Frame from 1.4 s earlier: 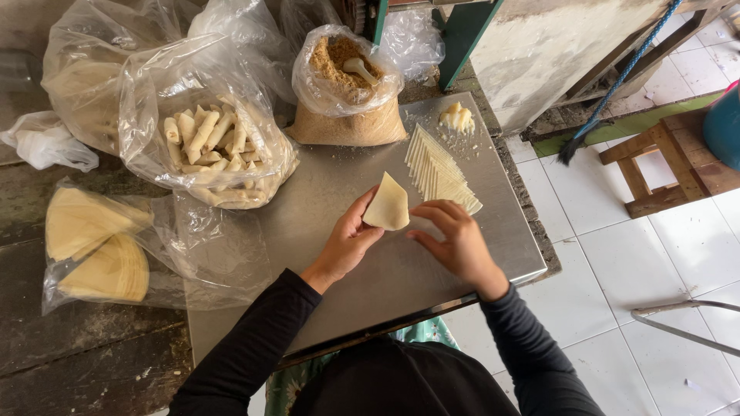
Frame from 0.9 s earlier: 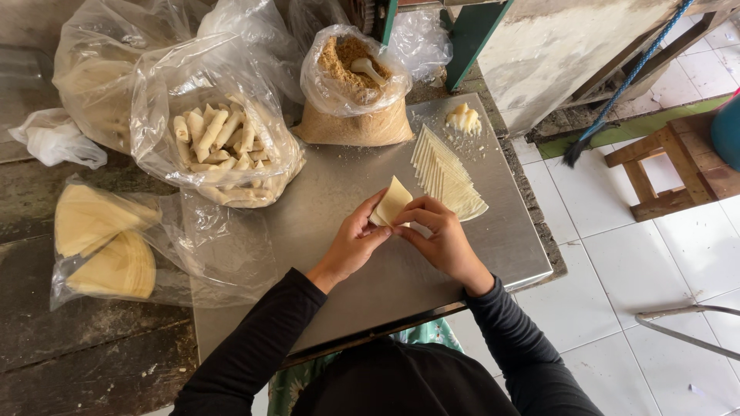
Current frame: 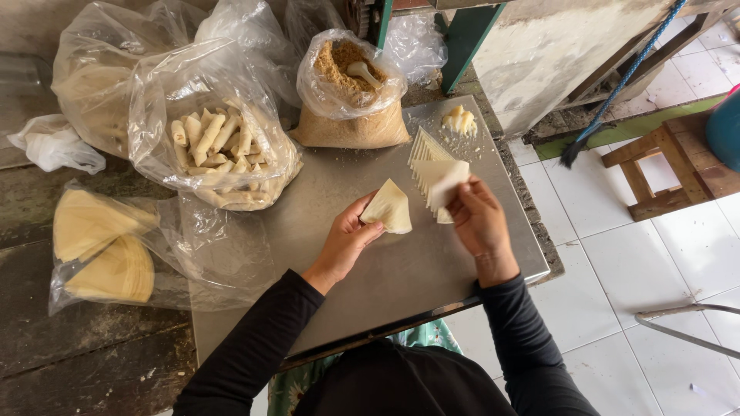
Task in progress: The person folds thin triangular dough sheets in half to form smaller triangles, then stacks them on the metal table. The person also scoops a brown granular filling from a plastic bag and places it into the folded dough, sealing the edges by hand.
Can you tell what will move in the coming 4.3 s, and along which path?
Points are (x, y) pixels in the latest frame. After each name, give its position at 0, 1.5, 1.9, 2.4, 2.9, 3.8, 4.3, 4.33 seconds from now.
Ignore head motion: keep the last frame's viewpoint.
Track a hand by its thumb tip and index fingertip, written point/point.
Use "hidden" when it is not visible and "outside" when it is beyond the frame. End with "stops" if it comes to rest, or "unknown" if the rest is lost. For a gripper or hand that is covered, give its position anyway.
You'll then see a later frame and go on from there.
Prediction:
small stack of triangular dough sheets: (388, 209) (392, 212) (391, 210) (387, 209) (387, 208) (399, 227) stops
thin triangular dough sheet: (443, 181) (460, 208) stops
left hand: (381, 224)/(384, 191) (383, 229)/(387, 194) (393, 239)/(392, 196) (388, 230)/(388, 195) (388, 230)/(388, 195) (392, 244)/(401, 210) (392, 229)/(398, 207) (392, 229)/(398, 209)
right hand: (467, 183)/(456, 175) (435, 241)/(438, 218) (403, 239)/(402, 225) (401, 234)/(403, 227) (399, 234)/(402, 227) (393, 256)/(399, 233) (388, 259)/(405, 234) (388, 256)/(406, 234)

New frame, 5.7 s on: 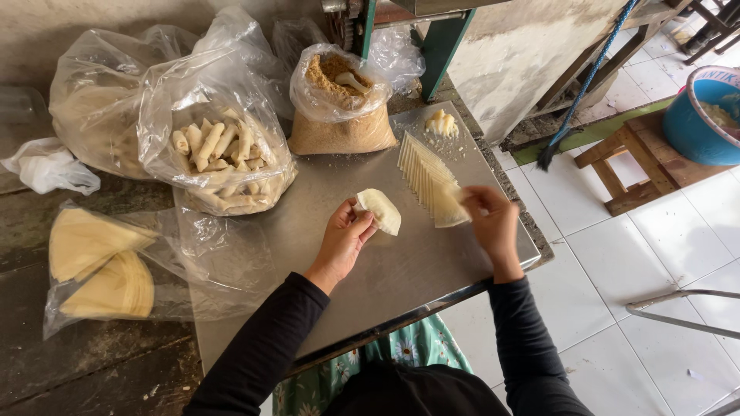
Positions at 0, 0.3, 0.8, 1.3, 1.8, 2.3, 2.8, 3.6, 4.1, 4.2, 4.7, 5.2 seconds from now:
small stack of triangular dough sheets: (379, 210) (376, 209) (375, 210) (377, 214) (375, 213) (371, 205) (368, 206) (363, 206) (363, 209) (359, 209) stops
thin triangular dough sheet: (465, 199) (493, 188) (454, 227) (462, 225) stops
left hand: (370, 212)/(374, 202) (367, 212)/(368, 199) (366, 212)/(367, 199) (368, 215)/(370, 203) (371, 216)/(373, 201) (365, 206)/(365, 194) (380, 215)/(369, 197) (367, 208)/(362, 196) (362, 207)/(361, 197) (362, 207)/(361, 199) (366, 210)/(361, 200) (350, 201)/(351, 194)
right hand: (467, 201)/(465, 194) (501, 177)/(496, 177) (457, 219)/(450, 211) (459, 225)/(451, 220) (422, 218)/(428, 205) (379, 198)/(371, 198) (380, 201)/(375, 205) (375, 214)/(371, 212) (376, 210)/(373, 212) (377, 212)/(373, 212) (377, 214)/(374, 205) (380, 196)/(373, 194)

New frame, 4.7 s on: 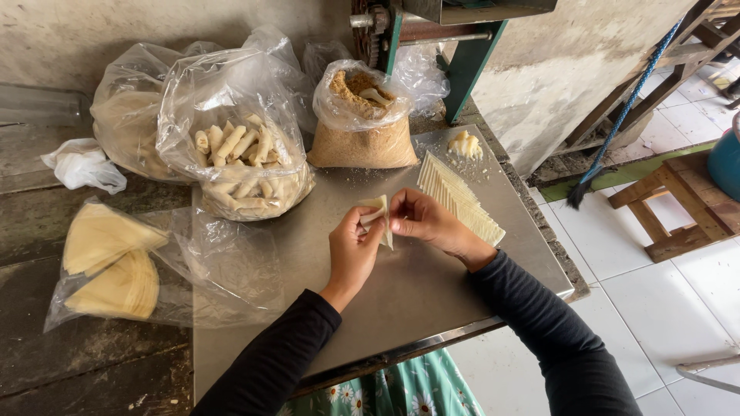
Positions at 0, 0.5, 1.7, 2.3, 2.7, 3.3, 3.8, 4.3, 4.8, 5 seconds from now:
small stack of triangular dough sheets: (377, 220) (375, 218) (387, 218) (386, 219) (388, 220) (388, 221) (409, 241) (377, 213) (435, 264) (432, 268)
thin triangular dough sheet: hidden hidden (473, 199) (472, 227) (475, 230) (476, 232) (492, 236) stops
left hand: (384, 220)/(380, 211) (369, 211)/(370, 205) (371, 212)/(374, 206) (372, 211)/(374, 207) (374, 212)/(375, 209) (375, 212)/(376, 211) (403, 236)/(403, 228) (359, 206)/(364, 200) (425, 259)/(424, 251) (429, 261)/(425, 250)
right hand: (395, 224)/(393, 215) (399, 209)/(392, 206) (493, 189)/(487, 186) (479, 239)/(475, 234) (481, 244)/(475, 239) (481, 248)/(475, 243) (412, 264)/(421, 237) (426, 256)/(425, 247) (445, 257)/(439, 241) (454, 246)/(449, 240)

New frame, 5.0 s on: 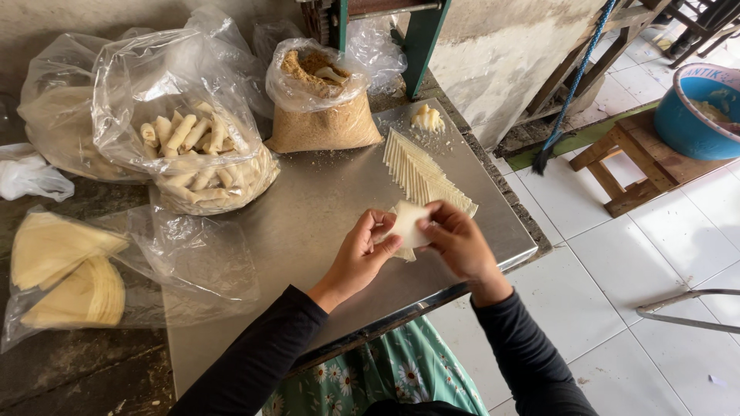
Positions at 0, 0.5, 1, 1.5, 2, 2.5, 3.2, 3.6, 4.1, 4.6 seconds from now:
small stack of triangular dough sheets: (404, 250) (404, 250) (391, 235) (395, 235) (402, 232) (401, 236) hidden hidden hidden hidden
thin triangular dough sheet: (410, 224) (442, 214) (450, 214) (449, 211) (463, 215) (463, 215) (463, 215) (463, 215) (463, 215) hidden
thin triangular dough sheet: hidden hidden hidden hidden hidden hidden (452, 189) (512, 181) (488, 204) (455, 221)
thin triangular dough sheet: hidden hidden hidden hidden hidden hidden hidden hidden (413, 200) (398, 206)
left hand: (399, 238)/(395, 228) (383, 239)/(366, 227) (380, 237)/(374, 232) (381, 234)/(380, 227) (383, 226)/(377, 225) (396, 240)/(388, 221) (434, 264)/(429, 224) (487, 242)/(489, 241) (393, 186)/(399, 185) (390, 205)/(388, 193)
right hand: (423, 221)/(418, 216) (449, 196)/(448, 194) (461, 196)/(463, 193) (434, 212)/(440, 196) (425, 223)/(416, 219) (416, 237)/(413, 231) (481, 176)/(473, 176) (545, 171)/(536, 170) (499, 200)/(491, 194) (458, 206)/(459, 196)

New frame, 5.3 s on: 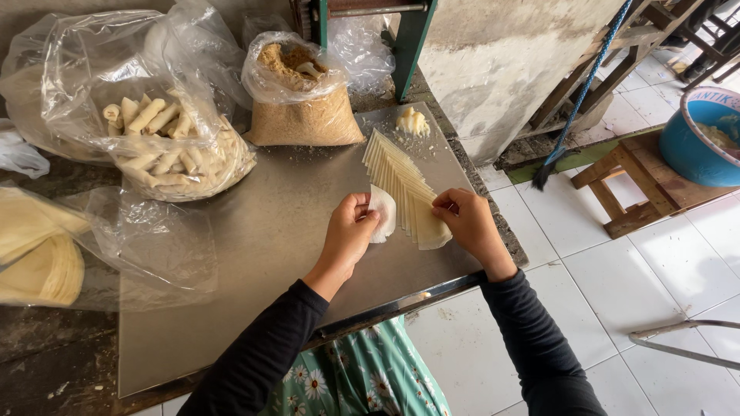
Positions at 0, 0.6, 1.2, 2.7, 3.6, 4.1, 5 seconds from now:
thin triangular dough sheet: (431, 224) (438, 238) hidden hidden hidden hidden hidden
thin triangular dough sheet: (382, 214) (427, 218) (435, 227) (451, 227) stops
left hand: (376, 212)/(375, 200) (418, 211)/(416, 200) (428, 233)/(413, 220) (429, 255)/(436, 254) (433, 252)/(437, 251) (429, 247)/(435, 249) (428, 223)/(392, 176)
right hand: (436, 210)/(437, 203) (437, 208)/(432, 201) (438, 212)/(444, 209) (453, 135)/(426, 110) (442, 140)/(416, 119) (439, 139)/(415, 126) (451, 157)/(436, 148)

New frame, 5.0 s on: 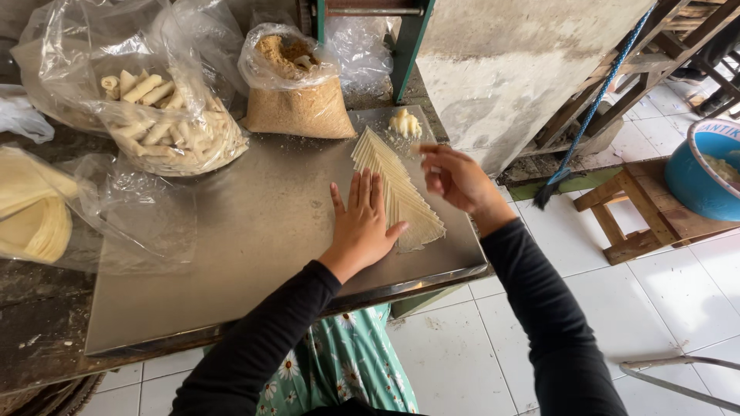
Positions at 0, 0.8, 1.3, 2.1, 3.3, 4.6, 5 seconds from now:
left hand: (406, 223)/(374, 174) (414, 225)/(370, 175) (416, 226)/(370, 176) (419, 232)/(368, 175) (419, 233)/(364, 175) (416, 226)/(362, 169) (413, 216)/(361, 165)
right hand: (433, 159)/(420, 150) (445, 220)/(402, 208) (432, 193)/(399, 190) (425, 180)/(388, 195) (427, 166)/(385, 167) (396, 138)/(363, 140) (403, 147)/(364, 138)

